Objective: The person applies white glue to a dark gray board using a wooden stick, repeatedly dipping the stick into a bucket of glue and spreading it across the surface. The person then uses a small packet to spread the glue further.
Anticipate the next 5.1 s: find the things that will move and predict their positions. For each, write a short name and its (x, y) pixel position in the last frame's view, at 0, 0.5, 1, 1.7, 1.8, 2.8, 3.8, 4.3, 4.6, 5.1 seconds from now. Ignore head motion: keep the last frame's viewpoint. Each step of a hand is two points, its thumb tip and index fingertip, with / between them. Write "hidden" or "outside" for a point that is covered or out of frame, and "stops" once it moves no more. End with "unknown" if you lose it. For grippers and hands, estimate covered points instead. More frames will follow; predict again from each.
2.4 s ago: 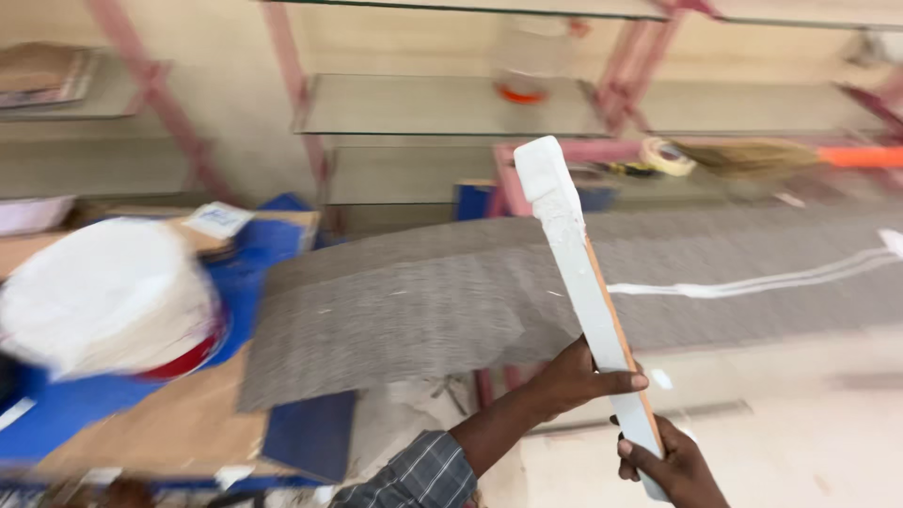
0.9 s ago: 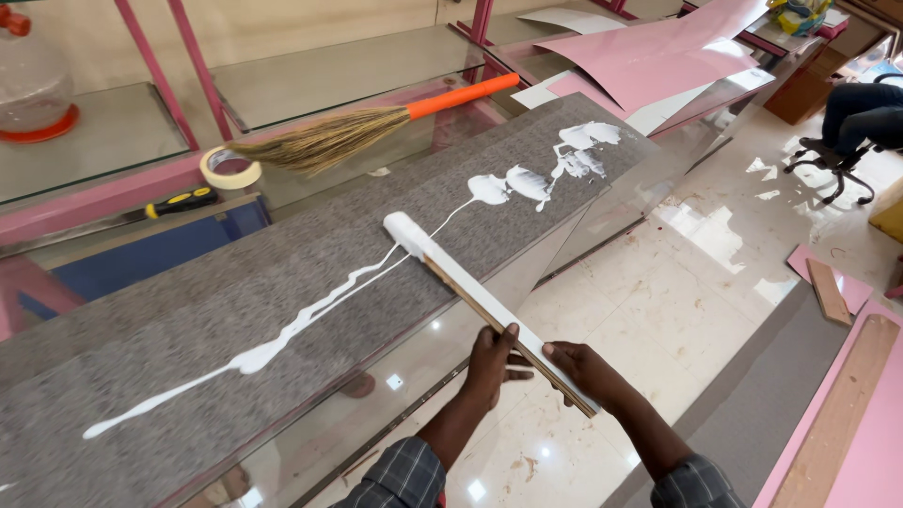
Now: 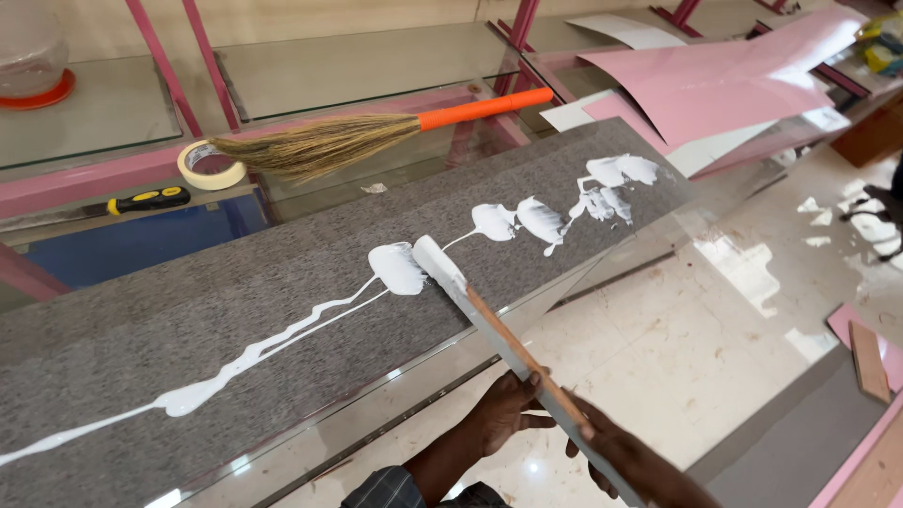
white-faced wooden stick: (519, 360) (523, 329) (549, 352) (571, 326) (587, 314) (650, 169) (498, 400) (509, 404) (495, 377) (532, 374)
left hand: (536, 368)/(549, 375) (545, 351)/(556, 367) (547, 352)/(566, 368) (604, 346)/(608, 359) (616, 332)/(632, 345) (602, 311)/(621, 324) (523, 417)/(514, 408) (542, 427)/(531, 418) (552, 395)/(542, 390) (583, 400)/(576, 389)
right hand: (583, 425)/(578, 406) (587, 433)/(579, 379) (601, 428)/(594, 372) (656, 414)/(641, 363) (708, 388)/(668, 343) (722, 140)/(710, 126) (569, 428)/(540, 453) (591, 428)/(566, 443) (591, 416)/(575, 407) (636, 441)/(637, 399)

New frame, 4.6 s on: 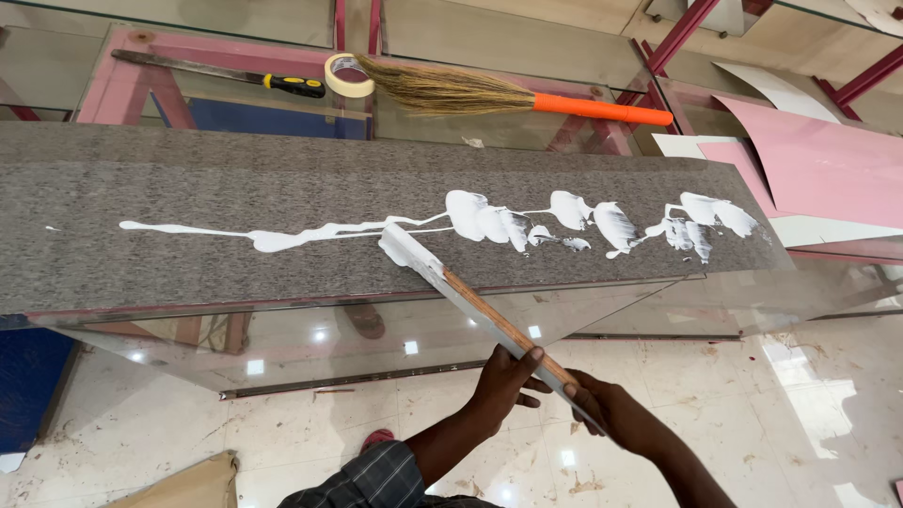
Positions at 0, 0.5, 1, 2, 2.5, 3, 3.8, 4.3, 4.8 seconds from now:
white-faced wooden stick: (491, 323) (526, 329) (529, 345) outside outside outside outside outside outside
left hand: (537, 350)/(531, 352) (566, 365)/(563, 360) (552, 383)/(557, 377) outside outside outside outside outside outside
right hand: (569, 386)/(558, 381) (604, 421)/(620, 388) (600, 455)/(616, 416) outside/(75, 445) outside outside outside outside outside

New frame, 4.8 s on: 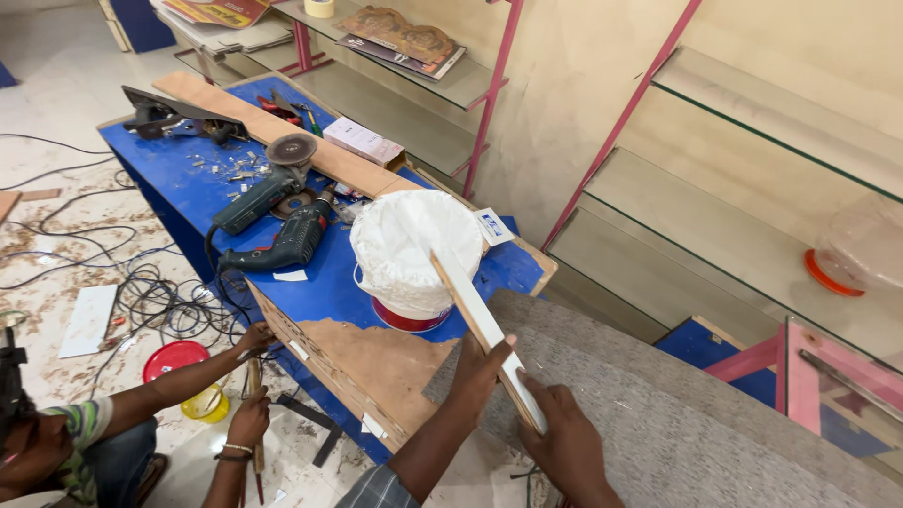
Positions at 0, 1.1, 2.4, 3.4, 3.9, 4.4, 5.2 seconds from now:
white-faced wooden stick: (477, 317) (483, 300) outside outside outside outside outside
left hand: (510, 337)/(499, 334) (497, 303)/(492, 305) outside outside outside outside outside
right hand: (521, 426)/(529, 369) (502, 422)/(532, 376) outside outside outside outside outside

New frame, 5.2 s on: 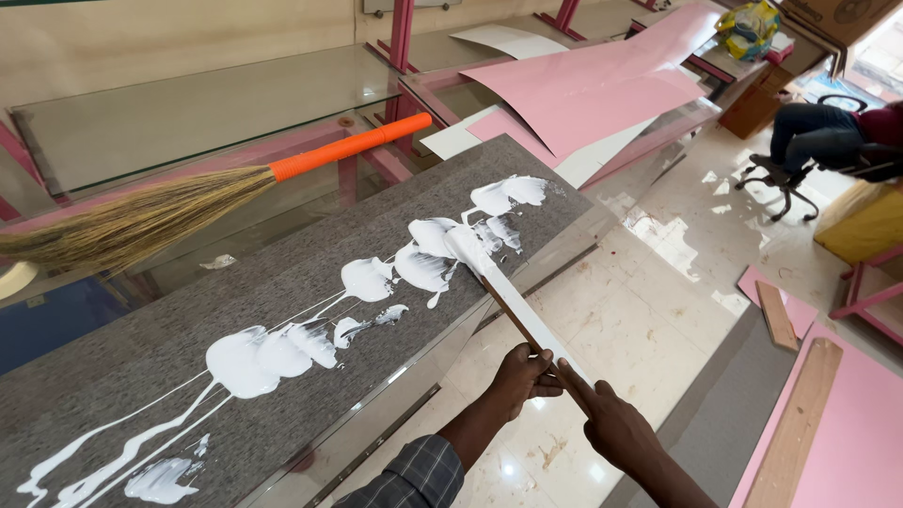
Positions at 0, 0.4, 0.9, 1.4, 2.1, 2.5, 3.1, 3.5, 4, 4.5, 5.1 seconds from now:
white-faced wooden stick: (519, 313) (522, 308) (565, 290) (569, 270) (577, 254) (626, 259) (553, 311) (436, 395) outside outside outside
left hand: (547, 349)/(552, 356) (551, 347)/(557, 352) (577, 306)/(578, 313) (585, 305)/(592, 308) (596, 309)/(587, 302) (598, 316)/(599, 315) (556, 329)/(560, 311) (468, 422)/(443, 399) outside outside outside
right hand: (602, 424)/(567, 361) (575, 412)/(576, 353) (593, 360)/(597, 323) (625, 359)/(614, 314) (618, 340)/(614, 299) (681, 335)/(663, 296) (620, 381)/(584, 378) (530, 480)/(490, 429) outside outside outside

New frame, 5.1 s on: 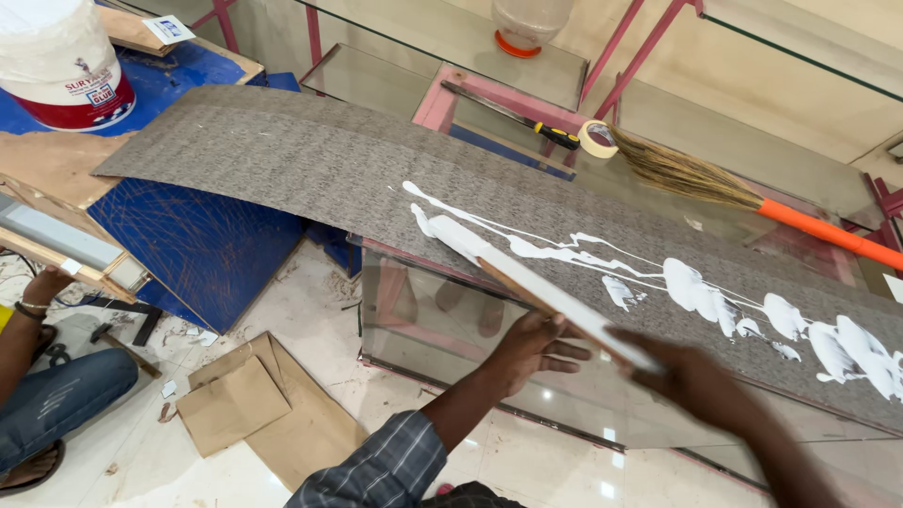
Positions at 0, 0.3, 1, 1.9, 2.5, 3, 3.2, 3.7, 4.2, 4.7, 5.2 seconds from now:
white-faced wooden stick: (543, 294) (582, 190) (470, 106) (382, 226) (270, 126) (143, 20) outside outside (117, 66) (81, 71) (112, 69)
left hand: (564, 316)/(575, 317) (608, 311)/(621, 308) (447, 285)/(468, 287) (299, 268)/(323, 271) (219, 153)/(248, 179) (122, 22)/(168, 40) outside outside/(98, 11) (105, 61)/(122, 63) (97, 65)/(121, 84) (116, 59)/(136, 75)
right hand: (623, 361)/(608, 319) (673, 156)/(638, 159) (509, 99)/(505, 95) (408, 279)/(401, 306) (300, 209)/(313, 204) (211, 67)/(217, 35) outside outside (171, 106)/(185, 112) (116, 130)/(113, 79) (175, 172)/(196, 139)

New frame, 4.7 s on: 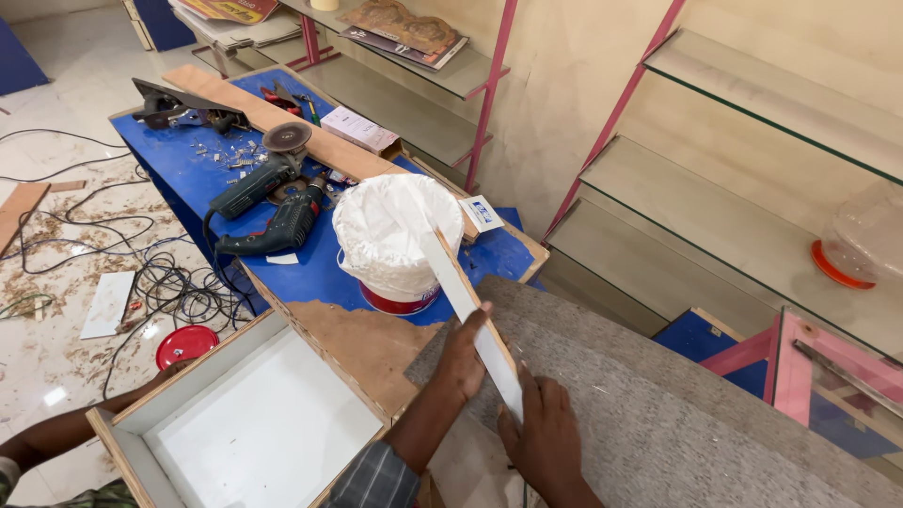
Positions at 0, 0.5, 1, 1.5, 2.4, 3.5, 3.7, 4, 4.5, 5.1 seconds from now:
white-faced wooden stick: (474, 317) (501, 317) outside outside outside outside outside outside (623, 316) (454, 213)
left hand: (485, 306)/(488, 314) (531, 332)/(525, 330) outside outside outside outside outside outside (628, 393)/(614, 339) (480, 298)/(497, 285)
right hand: (505, 408)/(528, 362) (530, 442)/(562, 408) outside outside outside outside outside outside (739, 455)/(737, 432) (485, 194)/(486, 185)

